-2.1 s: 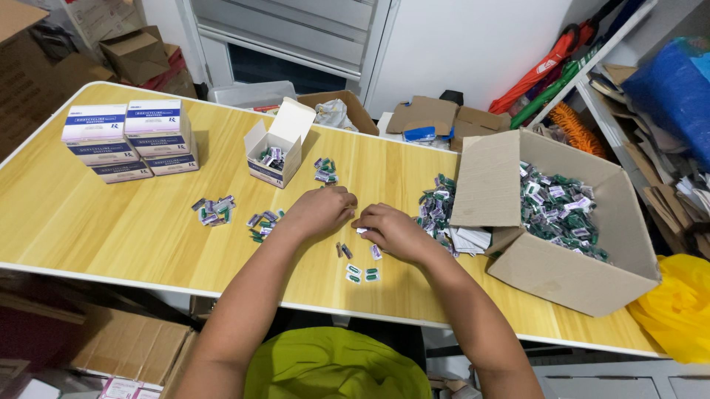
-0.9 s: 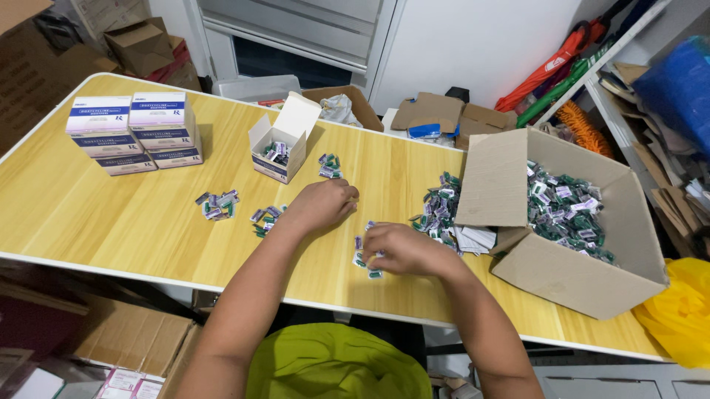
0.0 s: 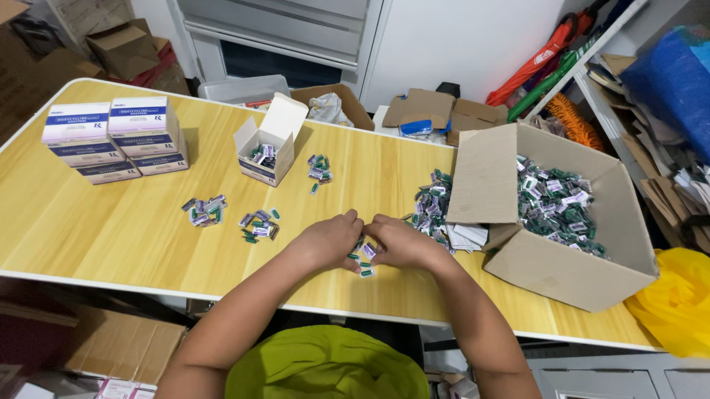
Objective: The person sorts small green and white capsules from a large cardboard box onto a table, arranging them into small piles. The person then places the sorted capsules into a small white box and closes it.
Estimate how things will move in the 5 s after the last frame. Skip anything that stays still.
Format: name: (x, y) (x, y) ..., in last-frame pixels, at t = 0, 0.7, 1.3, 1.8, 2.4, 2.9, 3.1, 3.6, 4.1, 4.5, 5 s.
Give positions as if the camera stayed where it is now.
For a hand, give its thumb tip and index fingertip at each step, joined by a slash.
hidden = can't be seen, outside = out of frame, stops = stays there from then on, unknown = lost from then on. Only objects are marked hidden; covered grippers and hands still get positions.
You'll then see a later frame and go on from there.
bunch of green and white capsules: (364, 256) (332, 260) stops
bunch of green and white capsules: hidden hidden hidden hidden (383, 214) (375, 219) (374, 218) (376, 218) (376, 218) (376, 218) (369, 211)
left hand: (356, 276)/(354, 233) (331, 282)/(321, 248) (305, 190)/(308, 188) (368, 202)/(365, 203) (370, 215)/(385, 204) (367, 214)/(370, 209) (361, 213)/(373, 207) (356, 209)/(359, 208) (360, 207)/(361, 202) (362, 203)/(360, 199) (359, 200)/(359, 195)
right hand: (374, 265)/(360, 235) (333, 279)/(326, 247) (395, 205)/(392, 197) (406, 226)/(401, 214) (396, 206)/(392, 201) (392, 208)/(386, 203) (391, 209)/(381, 200) (374, 204)/(367, 196) (395, 194)/(396, 191) (389, 199)/(392, 195) (374, 199)/(374, 195)

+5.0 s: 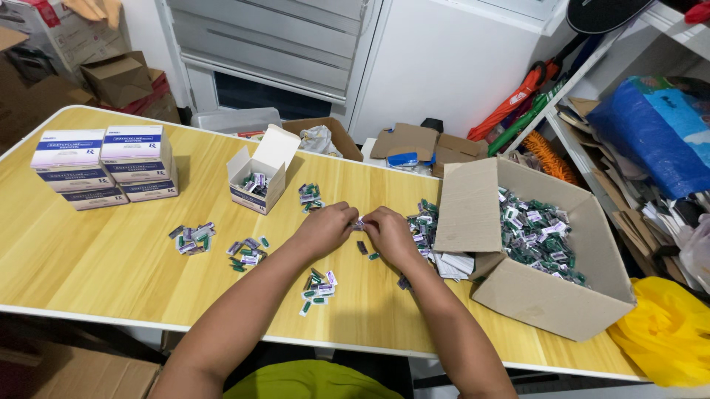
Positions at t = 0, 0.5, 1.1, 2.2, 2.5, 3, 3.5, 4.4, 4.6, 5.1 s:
left hand: (352, 226)/(351, 221) (352, 229)/(352, 219) (337, 233)/(335, 222) (343, 232)/(343, 227) (338, 233)/(340, 229) (338, 235)/(339, 231) (340, 238)/(340, 229) (341, 231)/(335, 227) (340, 230)/(335, 227) (340, 236)/(338, 229)
right hand: (366, 226)/(366, 221) (387, 225)/(386, 219) (375, 259)/(369, 242) (366, 227)/(364, 221) (362, 232)/(361, 227) (354, 252)/(352, 243) (358, 246)/(360, 238) (362, 232)/(363, 228) (359, 227)/(360, 224) (369, 225)/(368, 221)

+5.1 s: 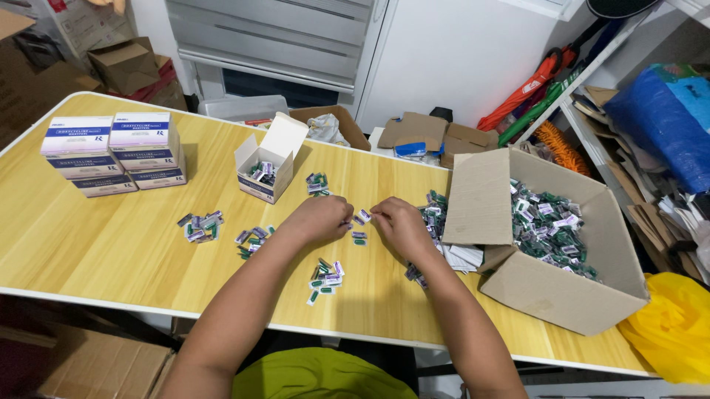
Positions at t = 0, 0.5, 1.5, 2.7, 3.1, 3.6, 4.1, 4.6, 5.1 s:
left hand: (346, 227)/(344, 220) (349, 222)/(348, 219) (351, 221)/(347, 217) stops
right hand: (375, 217)/(375, 213) (363, 240)/(362, 233) (410, 238)/(409, 237) (393, 243)/(392, 237) (371, 230)/(373, 226) (403, 221)/(400, 216) (406, 239)/(405, 234) (408, 239)/(408, 234) (377, 219)/(380, 213)

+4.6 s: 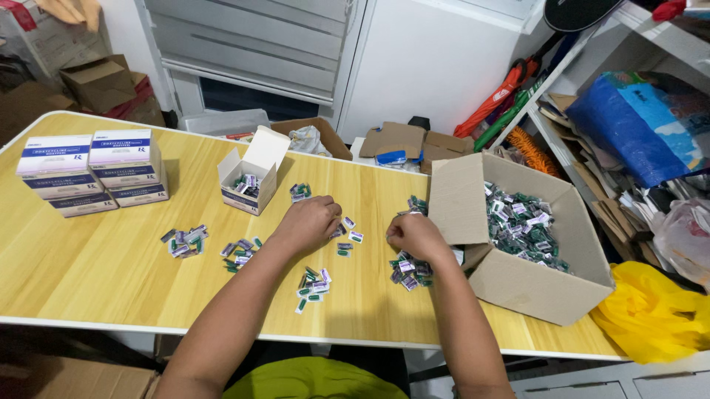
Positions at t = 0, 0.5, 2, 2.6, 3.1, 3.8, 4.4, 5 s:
bunch of green and white capsules: (347, 235) (347, 235) (347, 235) (345, 240) (344, 240) (343, 236) (337, 243) (330, 243)
left hand: (338, 219)/(335, 217) (337, 221)/(331, 219) (328, 235)/(325, 231) (328, 235)/(327, 230) (326, 236)/(326, 231) (335, 220)/(329, 219) (305, 204)/(301, 199) (221, 264)/(219, 254)
right hand: (391, 241)/(392, 236) (361, 223)/(363, 217) (363, 231)/(362, 224) (352, 219)/(355, 212) (362, 213)/(362, 210) (352, 249)/(355, 215) (347, 228)/(344, 215) (355, 223)/(344, 222)

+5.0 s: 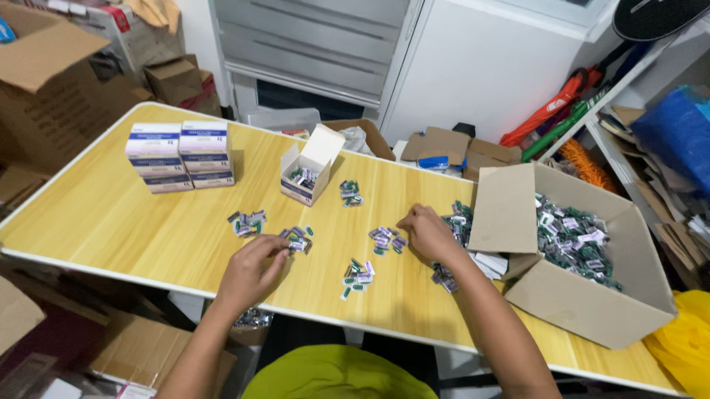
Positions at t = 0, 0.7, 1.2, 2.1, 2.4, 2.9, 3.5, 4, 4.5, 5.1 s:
bunch of green and white capsules: (247, 223) (247, 223) (247, 223) (307, 248) (331, 259) (338, 264) hidden hidden hidden hidden
bunch of green and white capsules: (296, 239) (296, 239) (296, 239) (319, 252) (336, 264) (341, 270) hidden hidden hidden hidden
bunch of green and white capsules: (351, 193) (351, 193) (351, 193) (359, 233) (363, 236) (347, 241) hidden hidden hidden hidden
bunch of green and white capsules: (387, 239) (387, 239) (387, 239) (381, 245) (383, 252) (357, 263) hidden hidden hidden hidden
handful of green and white capsules: hidden hidden hidden hidden hidden (349, 269) (326, 266) (325, 248) (323, 241) (301, 145)
left hand: (286, 253)/(286, 243) (255, 243)/(255, 232) (241, 225)/(236, 215) (324, 291)/(318, 227) (347, 309)/(337, 230) (353, 290)/(333, 224) (342, 220)/(325, 205) (338, 220)/(328, 208) (308, 198)/(302, 184) (296, 188)/(296, 184)
right hand: (409, 229)/(398, 226) (345, 247)/(330, 242) (331, 224)/(315, 220) (373, 260)/(368, 218) (375, 273)/(375, 225) (354, 236)/(349, 214) (312, 291)/(332, 215) (328, 252)/(327, 221) (335, 235)/(333, 224) (332, 157)/(330, 150)

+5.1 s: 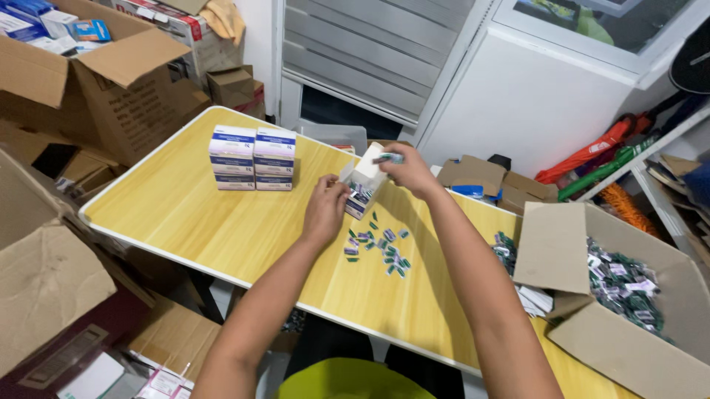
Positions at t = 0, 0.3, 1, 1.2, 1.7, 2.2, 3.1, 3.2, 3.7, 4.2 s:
small open white box: (362, 190) (357, 194) (360, 190) (361, 189) (350, 179) (347, 172) (342, 175) (339, 173) (349, 182) (352, 179)
handful of green and white capsules: (388, 160) (349, 174) (353, 180) (353, 180) (353, 180) (353, 180) hidden hidden hidden hidden
handful of green and white capsules: (379, 245) (379, 245) (379, 245) (379, 245) (369, 240) (357, 230) (355, 132) (347, 138) (351, 161) (353, 178)
left hand: (346, 195)/(347, 192) (345, 195)/(347, 191) (345, 194)/(345, 191) (341, 191)/(341, 189) (335, 186)/(335, 184) (334, 182)/(333, 180) (333, 182)/(331, 182) (329, 182)/(327, 182) (339, 185)/(337, 182) (339, 187)/(337, 186)
right hand: (382, 169)/(381, 162) (361, 185)/(352, 171) (361, 156)/(361, 154) (400, 190)/(400, 181) (363, 278)/(378, 212) (349, 242)/(347, 237) (364, 117)/(361, 125) (352, 119)/(350, 125) (347, 146)/(347, 150) (377, 140)/(358, 139)

